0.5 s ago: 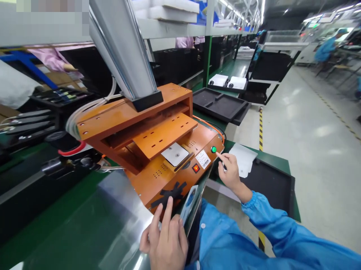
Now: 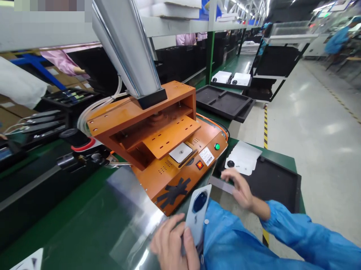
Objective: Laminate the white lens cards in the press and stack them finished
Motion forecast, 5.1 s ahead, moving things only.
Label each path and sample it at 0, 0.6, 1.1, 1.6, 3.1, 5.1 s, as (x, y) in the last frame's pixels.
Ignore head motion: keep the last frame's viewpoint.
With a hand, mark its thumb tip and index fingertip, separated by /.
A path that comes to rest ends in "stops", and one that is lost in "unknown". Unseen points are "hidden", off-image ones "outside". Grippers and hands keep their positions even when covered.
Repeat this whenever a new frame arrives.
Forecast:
white lens card: (198, 214) (239, 168) (230, 165) stops
small clear film: hidden hidden (119, 248) (123, 251) (125, 239) (136, 248)
left hand: (186, 229)/(189, 224) (198, 255)/(203, 244) outside (98, 247)/(94, 240) (108, 252)/(109, 249) unknown
right hand: (228, 190)/(221, 174) (239, 166)/(240, 164) (226, 174)/(224, 167) (116, 266)/outside (114, 240)/(101, 240) (122, 249)/(118, 256)

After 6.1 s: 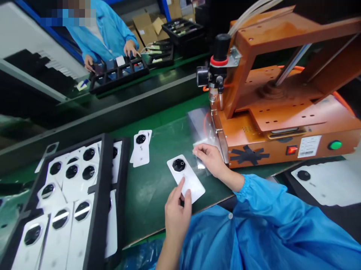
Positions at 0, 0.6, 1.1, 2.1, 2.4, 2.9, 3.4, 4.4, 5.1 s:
white lens card: hidden hidden hidden hidden hidden (285, 128) (280, 124) (246, 192) (275, 199)
white lens card: (186, 178) (182, 181) (182, 179) (180, 180) (182, 181) (204, 198) (232, 175) (304, 118) (330, 118)
small clear film: (199, 148) (177, 168) (178, 169) (176, 169) hidden hidden hidden hidden hidden
left hand: (186, 192)/(182, 178) (199, 200)/(190, 185) (198, 199)/(189, 185) (197, 201)/(188, 185) (183, 203)/(179, 186) (180, 195)/(178, 182) (271, 121)/(256, 118) (242, 193)/(233, 195) (250, 194)/(257, 195)
right hand: (193, 151)/(194, 154) (175, 166)/(175, 170) (178, 162)/(179, 166) (186, 170)/(181, 162) (201, 216)/(192, 191) (220, 213)/(208, 208) unknown

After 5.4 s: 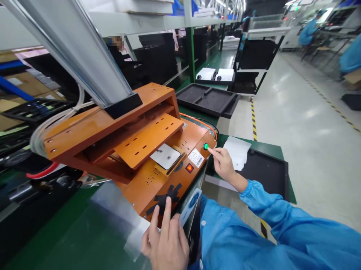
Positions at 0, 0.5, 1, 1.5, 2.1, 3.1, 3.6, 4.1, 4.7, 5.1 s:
white lens card: (191, 205) (202, 218) (229, 165) (224, 163) stops
small clear film: hidden hidden hidden hidden hidden outside outside outside (146, 265) outside
left hand: (178, 223)/(180, 218) (190, 232)/(192, 223) (211, 244)/(214, 232) (155, 254)/(153, 233) outside/(132, 259) outside outside outside outside outside
right hand: (216, 157)/(208, 149) (218, 226)/(210, 202) (231, 163)/(231, 161) (213, 181)/(211, 177) (166, 256)/(156, 252) (167, 255)/(159, 255) outside outside (152, 266)/outside (161, 269)/outside

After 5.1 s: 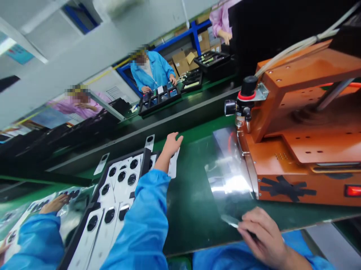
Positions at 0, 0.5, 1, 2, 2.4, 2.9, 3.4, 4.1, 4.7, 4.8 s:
white lens card: hidden hidden hidden hidden hidden hidden hidden hidden (347, 151) outside
white lens card: (149, 143) hidden hidden (212, 209) (211, 209) (212, 208) (212, 208) (232, 223) outside outside
small clear film: (231, 221) hidden hidden (206, 189) (206, 191) (206, 191) (205, 191) hidden hidden hidden

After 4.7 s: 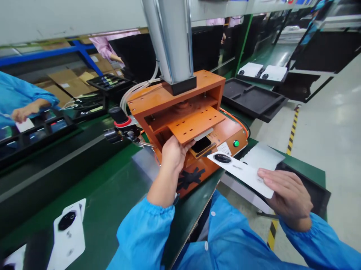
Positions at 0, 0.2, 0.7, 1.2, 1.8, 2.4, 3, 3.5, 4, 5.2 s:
white lens card: (191, 141) (202, 132) (193, 166) (209, 217) (211, 196) (232, 206) (238, 183) (242, 170) stops
white lens card: (241, 172) (238, 164) (214, 141) (196, 142) (197, 144) (197, 144) hidden hidden hidden hidden
white lens card: (69, 236) (69, 236) (69, 236) (69, 236) (69, 236) (69, 236) (69, 236) (69, 236) (69, 236) (67, 227)
small clear film: hidden hidden hidden hidden hidden hidden hidden (144, 212) (142, 210) (155, 224)
left hand: (183, 132)/(187, 131) (185, 122)/(188, 122) (180, 159)/(187, 162) (197, 222)/(204, 217) (194, 200)/(197, 200) (222, 216)/(224, 200) (213, 246)/(220, 236) (167, 259)/(165, 239) (144, 224)/(140, 216) (84, 234)/(62, 244)
right hand: (261, 185)/(261, 184) (261, 175)/(259, 175) (226, 149)/(221, 148) (204, 145)/(200, 145) (244, 157)/(236, 148) (236, 202)/(232, 195) unknown

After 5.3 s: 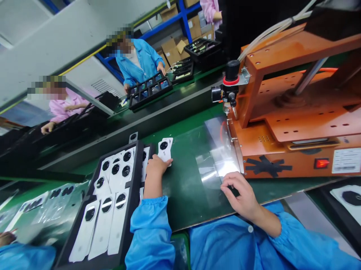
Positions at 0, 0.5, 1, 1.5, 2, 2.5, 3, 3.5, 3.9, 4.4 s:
white lens card: (164, 151) (190, 185) (209, 192) (208, 191) (208, 191) (208, 191) (208, 191) (207, 192) (247, 204) outside
small clear film: (215, 184) (219, 173) (201, 167) (201, 176) (201, 176) (201, 176) (201, 177) hidden hidden hidden
left hand: (171, 159)/(157, 158) (175, 191)/(179, 183) (216, 220)/(208, 201) (217, 214)/(211, 200) (217, 215)/(211, 201) (216, 215)/(211, 201) (216, 216)/(211, 201) (214, 218)/(212, 202) (216, 186)/(222, 178) (286, 153)/(270, 150)
right hand: (225, 187)/(223, 187) (222, 183)/(222, 186) (205, 167)/(205, 171) (202, 175)/(203, 178) (204, 172)/(205, 176) (204, 173)/(205, 176) (207, 176)/(206, 172) (221, 221)/(213, 210) (274, 227)/(257, 214) outside

